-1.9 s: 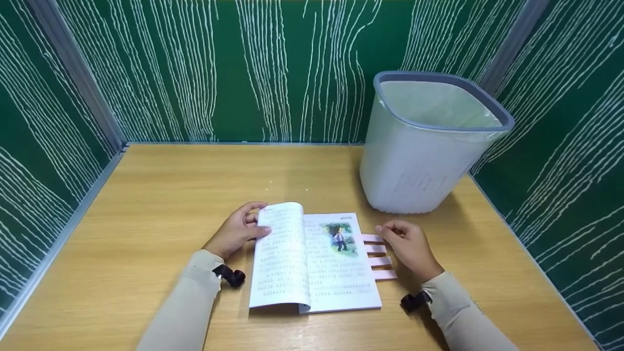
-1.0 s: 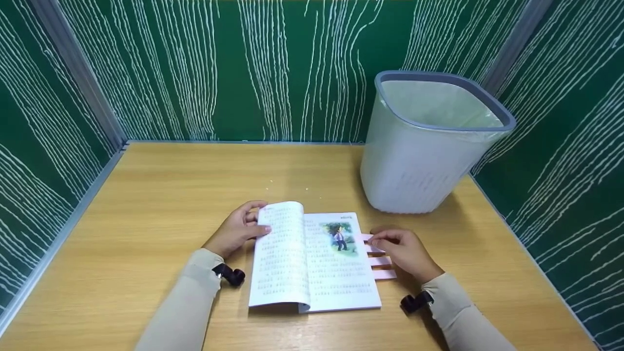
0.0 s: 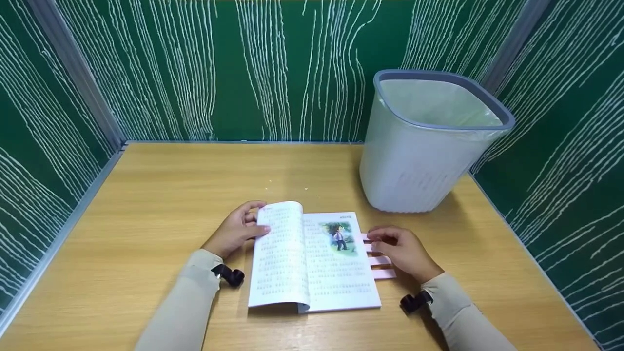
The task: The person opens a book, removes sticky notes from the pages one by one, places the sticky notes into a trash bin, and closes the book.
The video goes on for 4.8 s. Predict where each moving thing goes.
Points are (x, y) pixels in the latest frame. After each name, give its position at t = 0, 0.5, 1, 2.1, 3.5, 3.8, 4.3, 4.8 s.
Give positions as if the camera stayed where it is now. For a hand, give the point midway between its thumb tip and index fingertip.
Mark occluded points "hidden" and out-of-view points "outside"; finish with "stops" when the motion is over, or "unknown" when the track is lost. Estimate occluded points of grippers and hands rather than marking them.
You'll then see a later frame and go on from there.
pink sticky note strip: (366, 237) (367, 236) (368, 235) (370, 230) (372, 226) (373, 225) stops
right hand: (382, 239) (386, 237) (389, 232) (394, 231) (398, 228) (399, 228) (400, 226) (402, 222)

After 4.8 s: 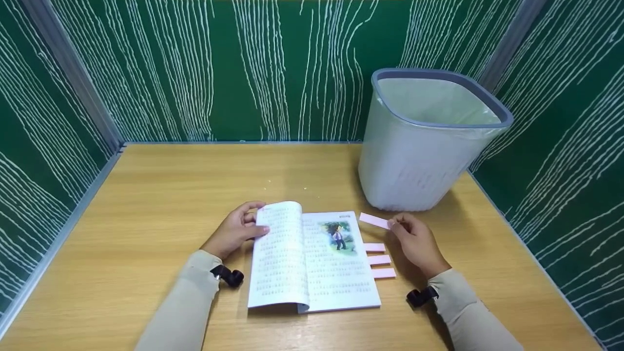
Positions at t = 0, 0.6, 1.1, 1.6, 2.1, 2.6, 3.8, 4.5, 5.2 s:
pink sticky note strip: (375, 221) (377, 213) (384, 205) (391, 194) (402, 180) (409, 166) (429, 131) (434, 120) (440, 103)
right hand: (402, 221) (405, 214) (413, 203) (423, 193) (434, 180) (441, 166) (463, 129) (470, 112) (473, 107)

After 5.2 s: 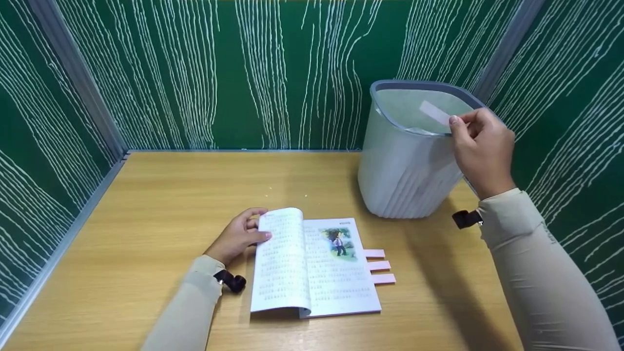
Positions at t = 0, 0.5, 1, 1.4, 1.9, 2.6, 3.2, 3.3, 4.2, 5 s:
right hand: (467, 117) (463, 117) (430, 136) (429, 153) (417, 186) (391, 227) (376, 254) (375, 254) (378, 256) (355, 247)

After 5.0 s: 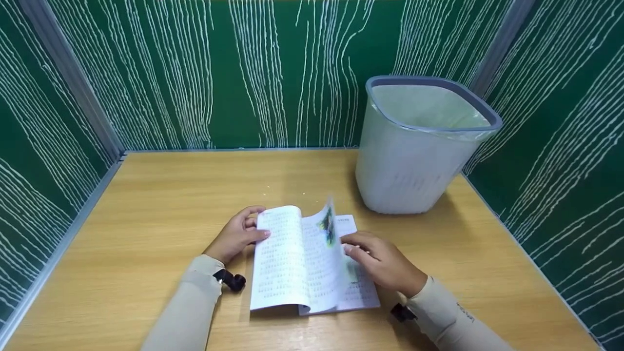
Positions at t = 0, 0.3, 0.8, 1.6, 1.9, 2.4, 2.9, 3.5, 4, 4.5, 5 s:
green square sticky note: (351, 271) (351, 271) (351, 271) (351, 271) (351, 271) (339, 271) (336, 266) (335, 259) stops
right hand: (353, 243) (331, 255) (312, 278) (336, 273) (344, 274) (345, 268) (353, 258) (357, 253) (359, 250) stops

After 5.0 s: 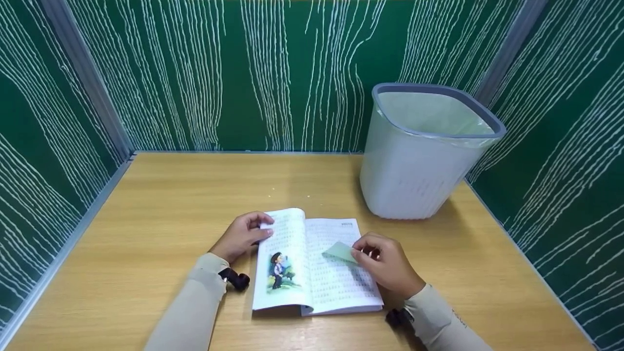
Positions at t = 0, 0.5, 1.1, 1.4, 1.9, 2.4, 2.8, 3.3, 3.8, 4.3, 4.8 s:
green square sticky note: (340, 253) (342, 248) (347, 242) (349, 239) (358, 224) (367, 199) (375, 178) (389, 151) (406, 132) (415, 119) (420, 109)
right hand: (365, 249) (367, 246) (372, 240) (374, 237) (382, 222) (393, 198) (401, 183) (416, 159) (430, 143) (438, 131) (444, 119)

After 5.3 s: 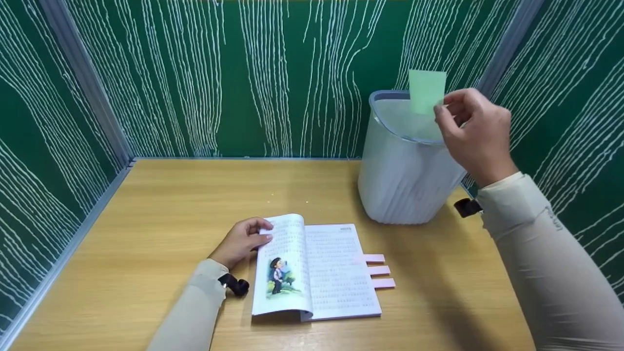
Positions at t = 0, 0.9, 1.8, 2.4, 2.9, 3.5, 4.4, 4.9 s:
right hand: (451, 102) (450, 106) (435, 128) (414, 170) (399, 203) (388, 230) (384, 254) (385, 256)

